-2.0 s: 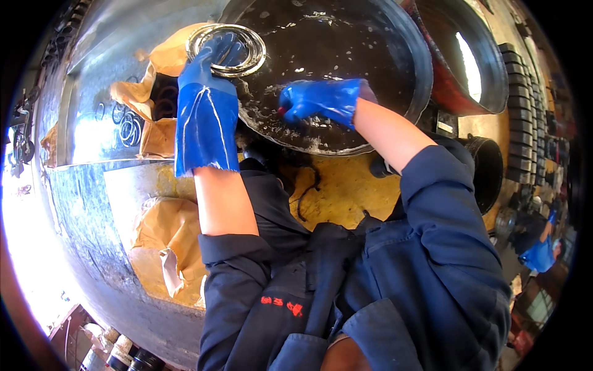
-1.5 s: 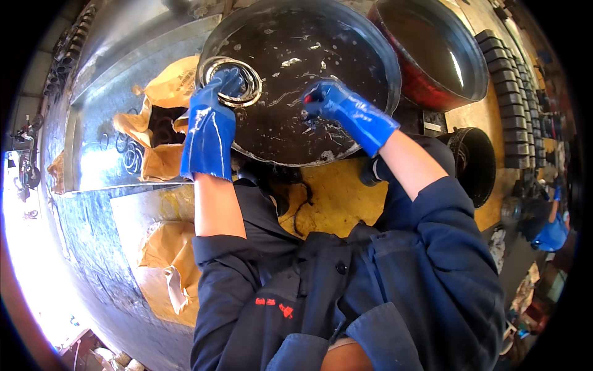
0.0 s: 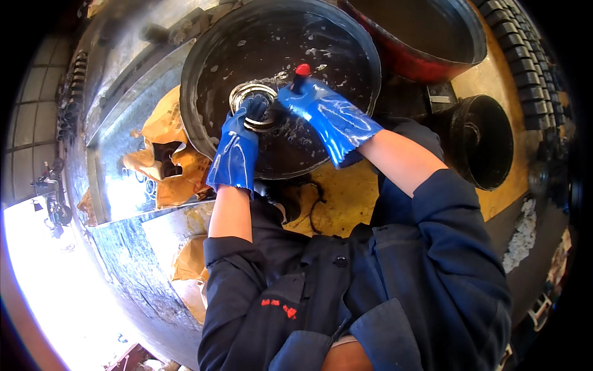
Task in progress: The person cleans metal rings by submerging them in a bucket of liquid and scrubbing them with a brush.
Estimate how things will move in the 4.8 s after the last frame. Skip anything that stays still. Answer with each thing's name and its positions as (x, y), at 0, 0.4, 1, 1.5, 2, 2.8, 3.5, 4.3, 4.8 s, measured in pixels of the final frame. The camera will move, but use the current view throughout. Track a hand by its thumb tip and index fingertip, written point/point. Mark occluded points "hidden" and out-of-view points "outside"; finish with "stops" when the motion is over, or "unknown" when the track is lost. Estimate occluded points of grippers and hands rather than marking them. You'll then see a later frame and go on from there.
bunch of metal rings: (256, 106) (251, 113) (266, 124) (266, 126) (283, 128) (272, 120) (262, 113) (264, 119) (266, 141)
brush with red-tipped black handle: (293, 89) (288, 98) (279, 89) (288, 86) (315, 78) (315, 85) (318, 70) (291, 76) (309, 69)
left hand: (251, 122)/(250, 106) (255, 117)/(251, 103) (265, 122)/(259, 106) (270, 119)/(266, 107) (290, 121)/(291, 118) (267, 146)/(262, 134) (255, 129)/(249, 109) (252, 123)/(247, 109) (270, 127)/(269, 125)
right hand: (281, 92)/(288, 98) (284, 97)/(289, 101) (271, 88)/(270, 92) (282, 88)/(284, 94) (312, 75)/(312, 83) (319, 107)/(320, 103) (301, 74)/(299, 84) (277, 78)/(281, 90) (309, 72)/(308, 76)

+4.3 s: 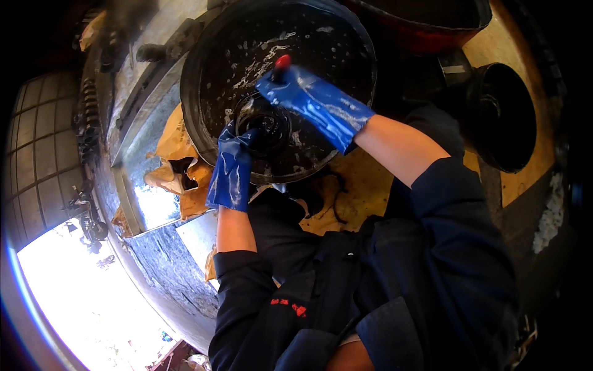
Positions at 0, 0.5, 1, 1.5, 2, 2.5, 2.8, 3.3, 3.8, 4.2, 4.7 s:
bunch of metal rings: (262, 125) (270, 145) (275, 148) (262, 141) (248, 133) (253, 129) (265, 122) (273, 138) (272, 126) (274, 112) (263, 120)
brush with red-tipped black handle: (273, 81) (289, 70) (304, 66) (293, 93) (254, 87) (252, 84) (290, 68) (286, 78) (292, 61) (294, 59) (294, 81)
left hand: (250, 132)/(244, 118) (272, 130)/(271, 127) (270, 138)/(270, 134) (264, 151)/(260, 142) (246, 137)/(241, 124) (254, 137)/(245, 120) (257, 135)/(250, 117) (276, 135)/(270, 124) (272, 129)/(268, 120) (278, 122)/(274, 113) (267, 149)/(262, 144)
right hand: (259, 87)/(266, 97) (288, 74)/(291, 77) (298, 75)/(299, 73) (308, 113)/(306, 99) (248, 87)/(250, 94) (248, 89)/(254, 95) (270, 75)/(273, 82) (287, 81)/(290, 84) (288, 67)/(287, 65) (290, 64)/(291, 63) (304, 99)/(304, 90)

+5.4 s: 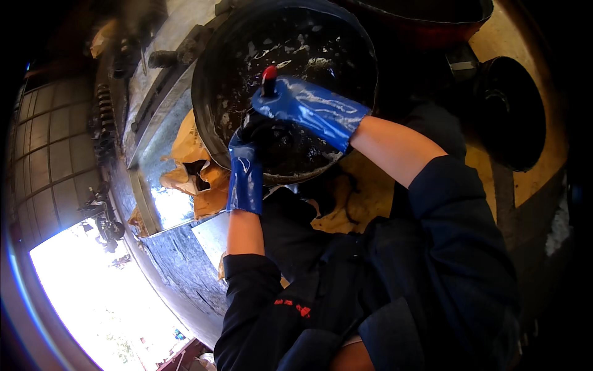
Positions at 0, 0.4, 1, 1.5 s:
bunch of metal rings: (262, 134) (275, 134) (276, 128) (271, 130)
brush with red-tipped black handle: (265, 95) (306, 80) (300, 84) (280, 77)
right hand: (259, 102)/(269, 108) (301, 89)/(307, 89) (293, 87)/(298, 89) (274, 83)/(282, 93)

